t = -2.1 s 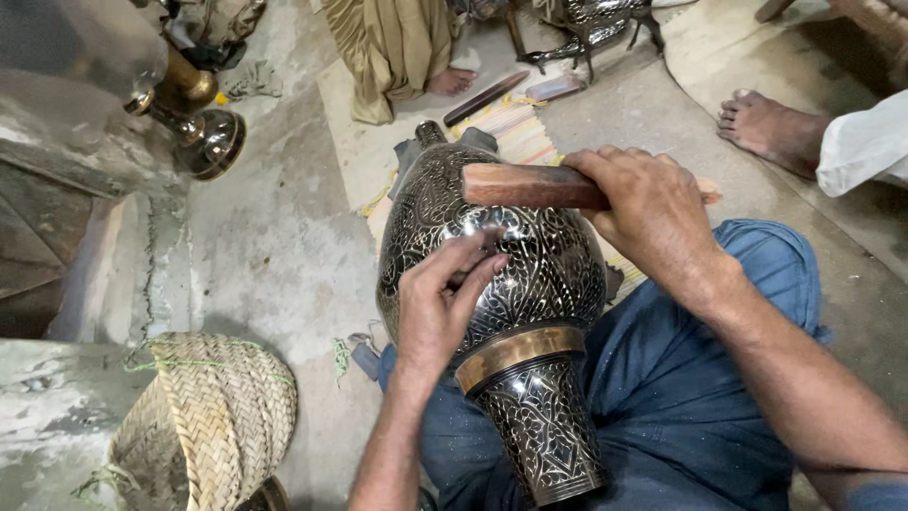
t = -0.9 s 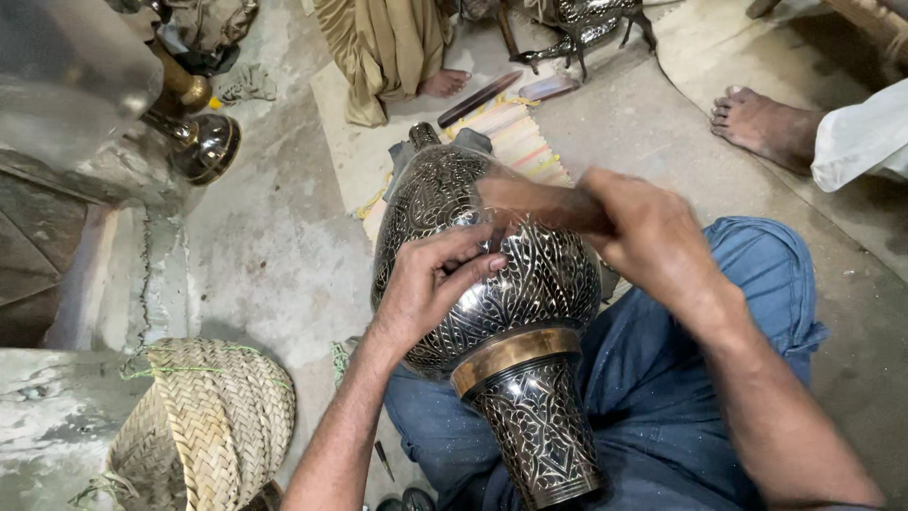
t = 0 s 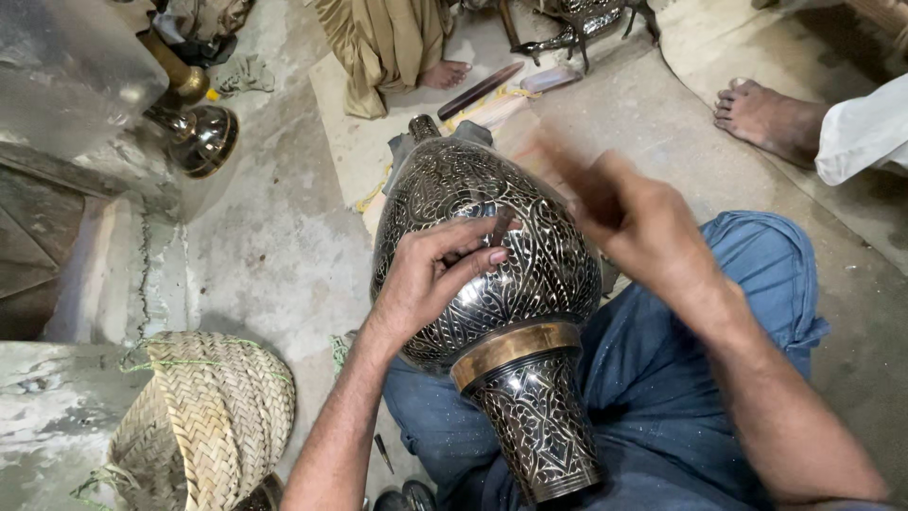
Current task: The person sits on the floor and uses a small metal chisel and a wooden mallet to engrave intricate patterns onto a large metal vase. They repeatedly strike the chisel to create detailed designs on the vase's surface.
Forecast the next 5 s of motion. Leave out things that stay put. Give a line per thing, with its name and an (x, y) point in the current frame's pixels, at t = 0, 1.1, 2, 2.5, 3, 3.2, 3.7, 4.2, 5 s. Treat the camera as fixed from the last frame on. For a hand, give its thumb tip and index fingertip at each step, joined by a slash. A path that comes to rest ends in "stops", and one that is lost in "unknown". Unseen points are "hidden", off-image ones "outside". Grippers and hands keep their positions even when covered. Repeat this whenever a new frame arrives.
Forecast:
wooden mallet stick: (585, 185) (591, 157) (566, 181) (587, 157) (604, 135) (596, 157) (613, 141) (603, 145) (558, 194)
left hand: (501, 260)/(503, 230) (495, 252)/(496, 220) (499, 251)/(501, 211) stops
right hand: (577, 217)/(594, 197) (576, 193)/(597, 164) (584, 213)/(595, 184) (574, 195)/(591, 175) (569, 192)/(582, 160) (573, 186)/(586, 146) (566, 187)/(584, 165) (573, 200)/(593, 142) (577, 222)/(585, 186)

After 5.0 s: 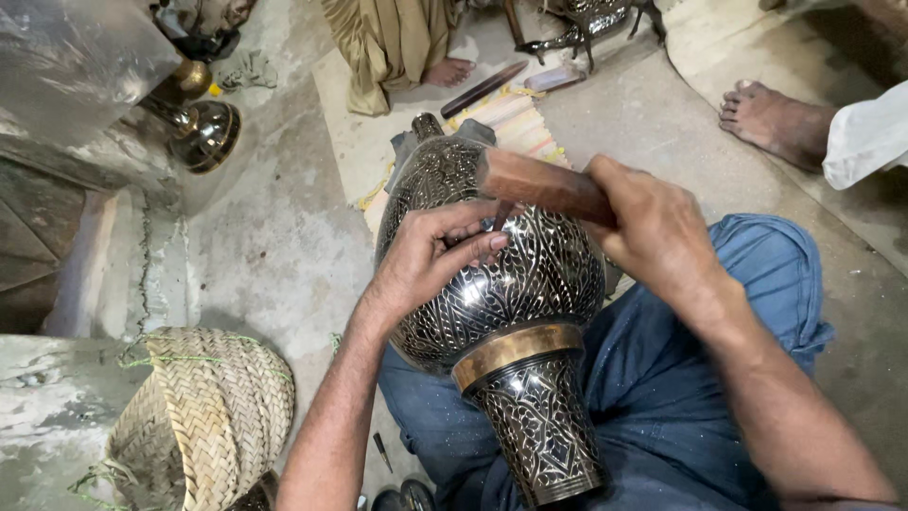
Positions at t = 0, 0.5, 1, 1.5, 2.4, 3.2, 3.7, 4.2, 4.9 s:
wooden mallet stick: (567, 192) (571, 193) (601, 170) (625, 141) (619, 167) (585, 174) (566, 181) (677, 95) (578, 204)
small metal chisel: (498, 220) (497, 219) (498, 214) (501, 211) (502, 215) (486, 215) (486, 221) (485, 217) (481, 202)
left hand: (504, 243)/(508, 205) (501, 238)/(499, 198) (501, 237)/(509, 196) (499, 239)/(506, 202) (500, 242)/(509, 205) (491, 243)/(489, 209) (492, 238)/(493, 207) (490, 238)/(499, 209) (486, 231)/(481, 201)
right hand: (586, 221)/(595, 185) (590, 219)/(597, 175) (593, 191)/(615, 169) (581, 193)/(598, 172) (590, 197)/(617, 171) (594, 197)/(604, 163) (587, 193)/(597, 171) (610, 134)/(628, 139) (591, 231)/(581, 183)

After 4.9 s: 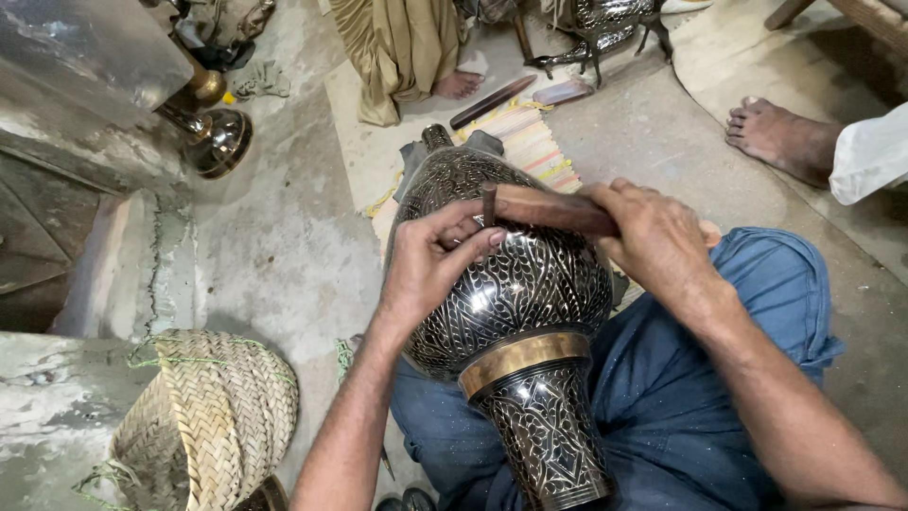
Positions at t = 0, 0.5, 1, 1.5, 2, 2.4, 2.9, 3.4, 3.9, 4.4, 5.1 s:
wooden mallet stick: (585, 216) (592, 168) (608, 160) (614, 142) (591, 168) (587, 159) (590, 146) (568, 179) (565, 177) (566, 164) (562, 179)
left hand: (494, 240)/(490, 211) (500, 241)/(508, 211) (503, 241)/(510, 211) (501, 240)/(511, 211) (501, 237)/(511, 208) (499, 232)/(504, 204) (498, 231)/(507, 204) (500, 230)/(508, 202) stops
right hand: (597, 243)/(587, 195) (603, 195)/(614, 157) (591, 203)/(597, 148) (585, 192)/(599, 148) (582, 212)/(586, 164) (589, 191)/(600, 161) (576, 188)/(583, 151) (584, 200)/(585, 168) (570, 192)/(579, 174) (579, 188)/(584, 167) (574, 205)/(572, 168)

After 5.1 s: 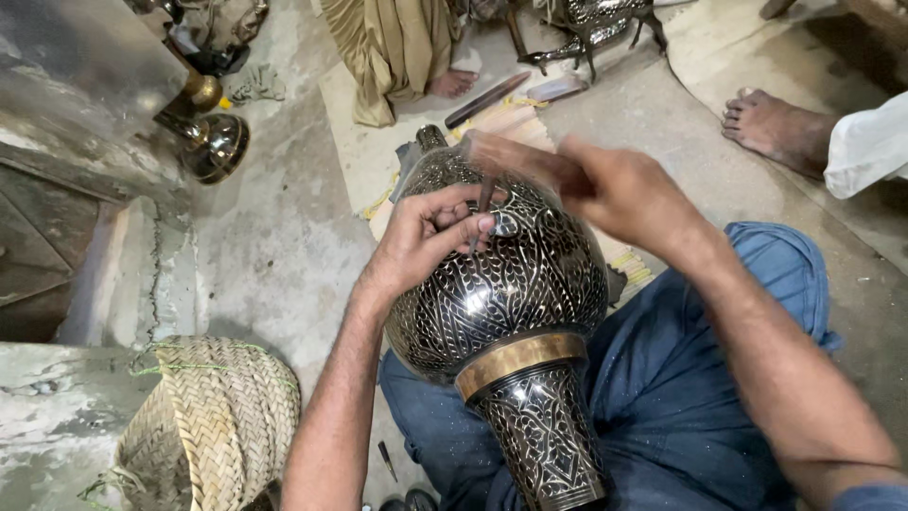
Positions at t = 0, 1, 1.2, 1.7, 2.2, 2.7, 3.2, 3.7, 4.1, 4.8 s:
wooden mallet stick: (553, 170) (574, 135) (573, 141) (577, 128) (560, 179) (563, 174) (575, 146) (580, 167) (603, 194) (585, 200)
small metal chisel: (484, 202) (483, 197) (483, 194) (483, 194) (482, 203) (481, 204) (482, 197) (420, 210) (377, 331) (391, 312)
left hand: (488, 223)/(499, 191) (487, 223)/(498, 192) (486, 221)/(497, 190) (486, 221)/(500, 189) (485, 222)/(499, 191) (484, 225)/(500, 193) (481, 223)/(494, 191) (430, 216)/(440, 199) (390, 331)/(397, 331) (402, 326)/(408, 318)
right hand: (567, 197)/(564, 159) (554, 180)/(563, 131) (558, 181)/(570, 135) (559, 190)/(563, 150) (573, 209)/(580, 179) (574, 196)/(582, 163) (564, 183)/(574, 138) (580, 198)/(598, 180) (583, 206)/(586, 207) (560, 197)/(552, 228)

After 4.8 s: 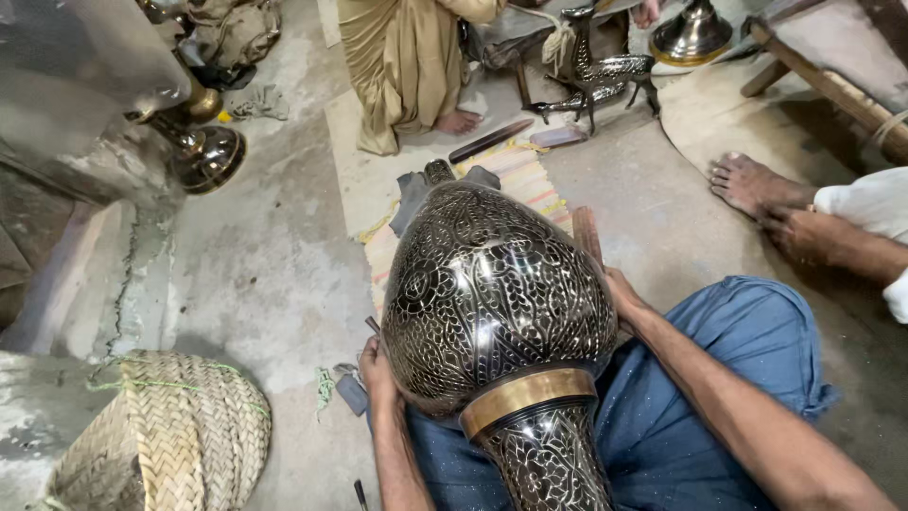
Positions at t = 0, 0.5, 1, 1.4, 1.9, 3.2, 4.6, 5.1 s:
wooden mallet stick: (589, 248) (586, 233) (601, 239) (563, 182) (503, 175) (472, 180) (459, 179) (467, 179)
small metal chisel: (375, 326) (332, 360) (418, 296) (427, 290) (431, 285) (429, 281) stops
left hand: (384, 342)/(391, 335) (351, 359)/(342, 348) (440, 298)/(421, 285) (457, 291)/(435, 279) (458, 283)/(431, 270) (454, 284)/(428, 273) (455, 284)/(434, 273) (456, 281)/(436, 273)
right hand: (567, 242)/(553, 269) (571, 251)/(583, 241) (587, 255)/(599, 243) (558, 209)/(572, 180) (505, 197)/(469, 162) (485, 206)/(469, 160) (488, 209)/(480, 169) (497, 206)/(479, 163)

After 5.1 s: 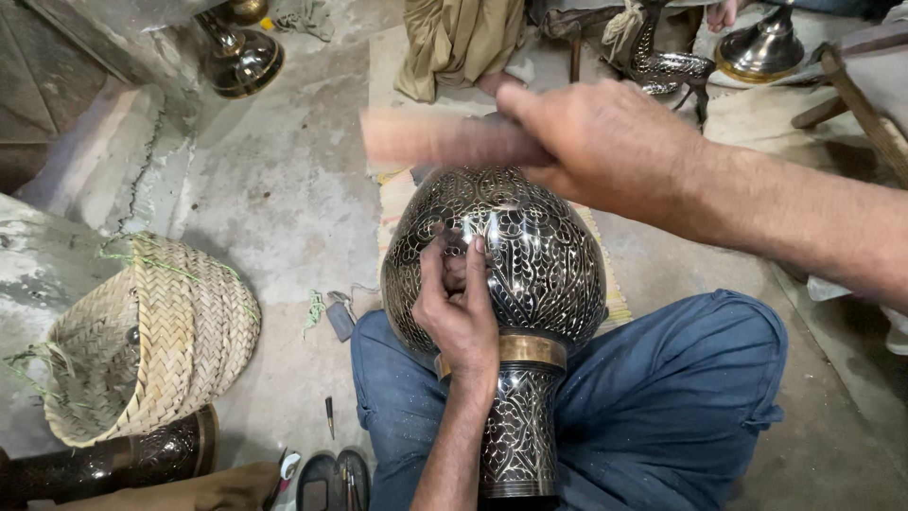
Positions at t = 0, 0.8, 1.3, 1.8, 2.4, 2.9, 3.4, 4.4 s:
wooden mallet stick: (508, 142) (567, 140) (570, 136) (528, 155) (581, 156) (578, 158) (547, 172) (530, 179)
small metal chisel: (451, 238) (458, 252) (458, 243) (458, 240) (459, 252) (463, 254) stops
left hand: (474, 246)/(456, 236) (478, 249)/(458, 233) (480, 250)/(459, 235) (480, 250)/(457, 233) (482, 251)/(464, 238) (484, 253)/(458, 234) (481, 268)/(467, 255) (481, 266)/(462, 254)
right hand: (533, 174)/(523, 128) (548, 159)/(518, 131) (550, 153)/(523, 117) (541, 177)/(532, 140) (565, 156)/(539, 139) (557, 168)/(532, 135) (549, 195)/(510, 151) (533, 209)/(522, 157)

